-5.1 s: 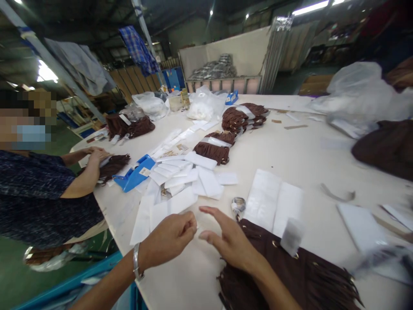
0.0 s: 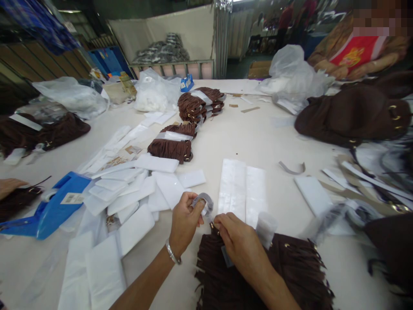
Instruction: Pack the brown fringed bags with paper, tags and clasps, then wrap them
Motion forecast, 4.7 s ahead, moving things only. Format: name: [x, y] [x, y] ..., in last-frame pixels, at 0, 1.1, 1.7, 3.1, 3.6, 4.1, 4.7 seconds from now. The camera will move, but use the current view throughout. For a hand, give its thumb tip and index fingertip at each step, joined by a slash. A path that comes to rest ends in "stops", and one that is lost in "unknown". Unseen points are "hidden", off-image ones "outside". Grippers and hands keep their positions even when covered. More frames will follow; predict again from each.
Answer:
brown fringed bag: [268, 276] [265, 267] [251, 265] [251, 265] [251, 265] [251, 265] [263, 264]
coiled strap in plastic wrap: [203, 203] [198, 206] [192, 204] [194, 208] stops
left hand: [205, 200]/[200, 200] [198, 202]/[197, 203] [194, 202]/[195, 200] [195, 206]/[198, 204] [195, 207]/[198, 203] [193, 209]/[196, 203] [193, 209]/[194, 203]
right hand: [222, 224]/[215, 229] [221, 225]/[215, 233] [220, 272]/[219, 285] unknown

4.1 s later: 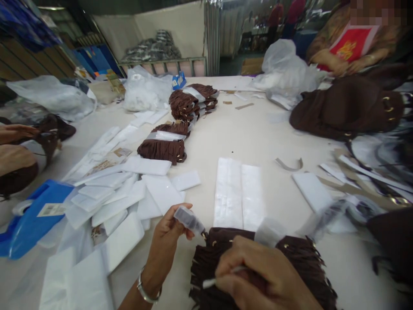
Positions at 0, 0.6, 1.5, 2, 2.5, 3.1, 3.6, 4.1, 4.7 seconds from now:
brown fringed bag: [258, 276] [265, 277] [266, 280] [254, 277] [254, 277] [254, 277] [254, 277] [254, 277] [247, 281]
brown hang tag with clear packet: hidden [226, 272] [225, 282] [221, 291] [214, 305] [215, 265] [216, 265] [214, 268] [213, 267]
coiled strap in plastic wrap: [187, 218] [185, 219] [186, 219] [188, 215] [188, 214] [186, 214] [186, 214] [187, 213] [198, 207]
left hand: [186, 216]/[189, 208] [185, 216]/[188, 208] [185, 216]/[189, 208] [187, 213]/[190, 212] [199, 222]/[193, 214] [197, 223]/[193, 215] [197, 224]/[193, 216] [198, 222]/[192, 215] [195, 234]/[188, 211]

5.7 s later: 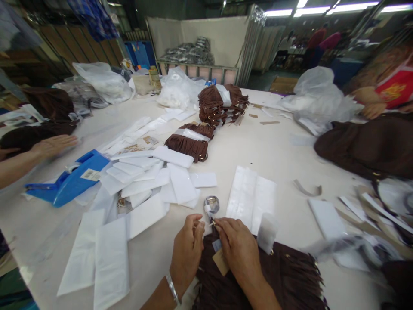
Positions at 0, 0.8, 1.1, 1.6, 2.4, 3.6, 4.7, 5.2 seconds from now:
brown fringed bag: [265, 282] [263, 289] [264, 288] [261, 292] [261, 292] [261, 292] outside [260, 298]
brown hang tag with clear packet: [221, 260] [219, 261] [220, 255] [215, 251] [216, 249] hidden [178, 233] [178, 233]
left hand: [203, 224]/[205, 216] [215, 230]/[213, 234] [201, 229]/[201, 234] [215, 232]/[215, 222] [209, 234]/[209, 235] [207, 246]/[207, 227] [166, 241]/[174, 222] [229, 245]/[233, 239]
right hand: [222, 229]/[214, 221] [219, 228]/[214, 224] [219, 228]/[213, 215] [218, 226]/[215, 229] [218, 223]/[216, 224] [214, 234]/[207, 230] [221, 251]/[214, 239] [268, 206]/[259, 214]

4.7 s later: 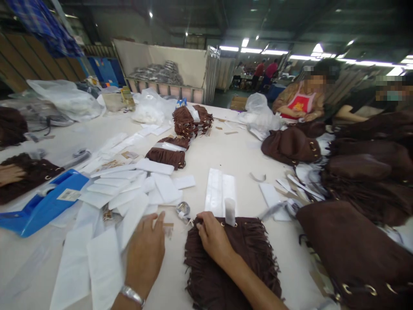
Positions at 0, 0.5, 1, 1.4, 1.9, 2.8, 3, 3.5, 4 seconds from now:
brown fringed bag: [232, 263] [234, 256] [235, 252] [231, 258] [229, 251] [227, 244] [227, 246] [227, 248] [225, 251]
coiled strap in plastic wrap: [183, 209] [183, 209] [186, 198] [206, 208] [201, 202] [204, 202] stops
left hand: [160, 229]/[165, 214] [208, 224]/[211, 219] [210, 230]/[215, 224] [207, 229]/[209, 225] [203, 223]/[209, 222] [200, 211]/[196, 216] stops
right hand: [202, 225]/[197, 219] [229, 189]/[226, 198] [185, 206]/[180, 203] [218, 217]/[217, 216] [206, 210]/[202, 200] [202, 212]/[198, 209] [202, 212]/[200, 209] stops

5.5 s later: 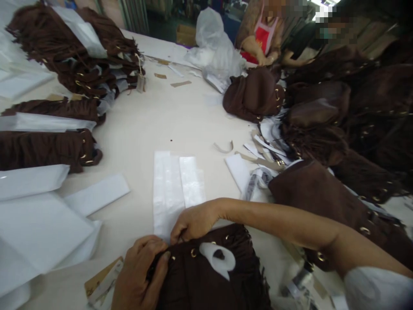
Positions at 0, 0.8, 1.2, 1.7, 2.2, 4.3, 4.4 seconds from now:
brown fringed bag: [203, 277] outside [218, 284] outside [208, 298] [219, 290] [220, 298]
folded strap in plastic sleeve: [256, 179] [256, 179] [257, 188] [256, 185] [214, 205] hidden hidden
left hand: [167, 256]/[168, 250] [175, 260]/[177, 257] [185, 259]/[198, 236] [218, 269]/[210, 261] [209, 287]/[217, 266] [205, 271]/[204, 258] [208, 265]/[205, 254]
right hand: [187, 243]/[183, 255] [226, 247]/[219, 235] [273, 199]/[277, 187] [264, 189]/[263, 183] [230, 206]/[216, 204] [187, 248]/[183, 261] [189, 242]/[187, 269]

